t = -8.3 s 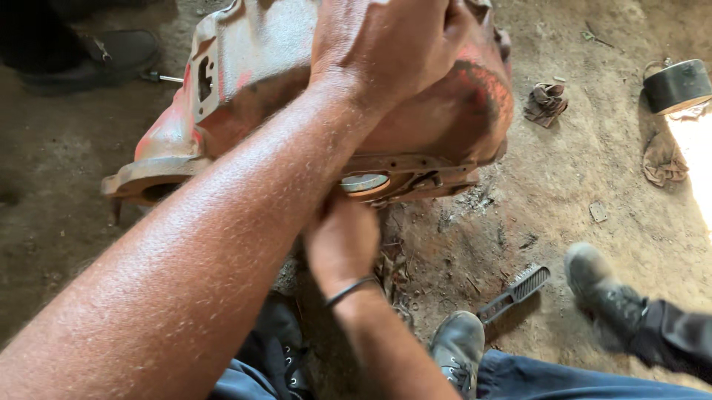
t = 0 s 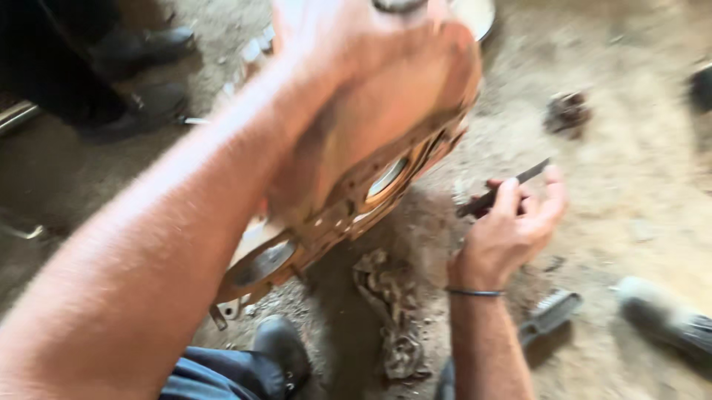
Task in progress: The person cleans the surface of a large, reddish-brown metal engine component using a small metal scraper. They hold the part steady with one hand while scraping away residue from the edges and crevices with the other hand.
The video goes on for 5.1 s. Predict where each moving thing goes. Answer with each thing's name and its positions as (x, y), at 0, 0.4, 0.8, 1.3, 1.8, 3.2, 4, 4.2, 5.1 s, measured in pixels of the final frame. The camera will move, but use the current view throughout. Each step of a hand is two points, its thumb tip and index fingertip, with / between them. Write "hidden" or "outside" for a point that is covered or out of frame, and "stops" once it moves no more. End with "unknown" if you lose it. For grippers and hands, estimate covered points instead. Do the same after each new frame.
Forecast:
reddish-brown metal engine housing: (345, 144) (356, 129) (372, 122) (386, 140) (369, 148) (377, 128) (379, 115) (378, 110) (390, 106)
small flat metal scraper: (506, 188) (684, 28) (576, 45) (596, 70) (607, 87) (575, 157) (549, 109) (535, 172) (530, 165)
left hand: (429, 34)/outside (411, 41)/outside (428, 62)/outside (401, 159)/(354, 36) (405, 126)/(362, 14) (439, 77)/outside (436, 66)/outside (435, 65)/outside (443, 61)/outside
right hand: (509, 175)/(551, 157) (688, 16)/outside (582, 64)/(588, 53) (600, 57)/(598, 53) (612, 77)/(612, 72) (587, 166)/(586, 149) (561, 115)/(557, 105) (544, 162)/(535, 155) (535, 166)/(537, 151)

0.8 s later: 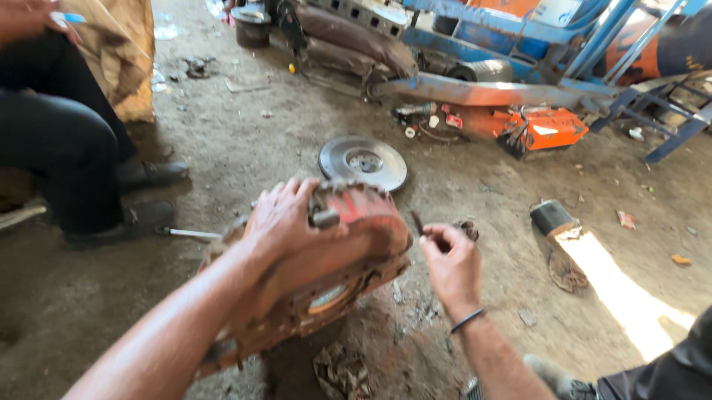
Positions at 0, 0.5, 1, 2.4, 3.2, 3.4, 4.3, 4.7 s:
reddish-brown metal engine housing: (311, 267) (325, 282) (311, 286) (313, 268) (315, 261) (315, 258) (322, 255) (321, 257)
small flat metal scraper: (419, 228) (432, 238) (438, 247) (433, 282) (416, 248) (415, 290) stops
left hand: (347, 235)/(316, 180) (334, 294)/(306, 222) (335, 273)/(309, 207) (352, 240)/(327, 189) (350, 233)/(325, 184) stops
right hand: (423, 238)/(426, 232) (432, 232)/(431, 229) (439, 243)/(439, 239) (440, 288)/(438, 276) (423, 253)/(421, 246) (419, 283)/(413, 278) (414, 285)/(414, 274) (420, 291)/(416, 281)

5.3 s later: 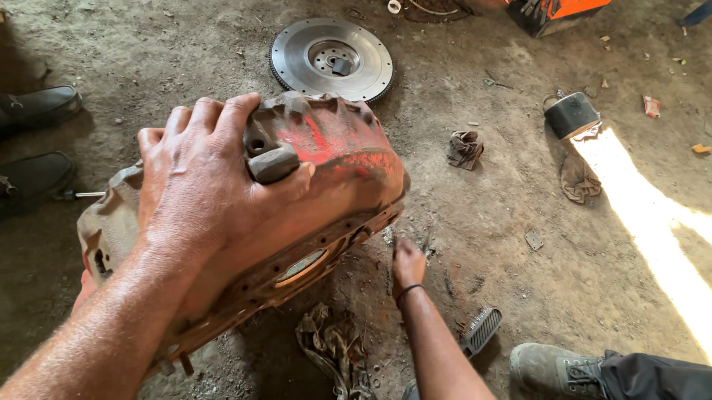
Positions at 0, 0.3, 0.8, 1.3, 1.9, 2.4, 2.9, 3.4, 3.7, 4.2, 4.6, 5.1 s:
reddish-brown metal engine housing: (254, 222) (255, 222) (236, 225) (218, 236) (218, 229) (218, 225) (211, 219) (203, 222) (207, 221) (207, 224) (207, 227) hidden
small flat metal scraper: (395, 242) (398, 229) (382, 238) (356, 244) (299, 259) (275, 270) (249, 281) (251, 289) hidden hidden hidden (266, 281)
left hand: (308, 179)/(253, 96) (308, 178)/(251, 98) (299, 179)/(242, 104) (297, 180)/(229, 107) (303, 177)/(230, 106) (302, 172)/(235, 114) (305, 171)/(232, 114) stops
right hand: (403, 240)/(402, 233) (398, 240)/(399, 229) (390, 257)/(392, 240) (351, 253)/(350, 241) (290, 279)/(294, 272) (258, 298)/(262, 295) (254, 290)/(264, 287) (232, 304)/(241, 303) (230, 307)/(240, 303) (231, 301)/(245, 297) (226, 317)/(243, 312) (268, 284)/(270, 267)

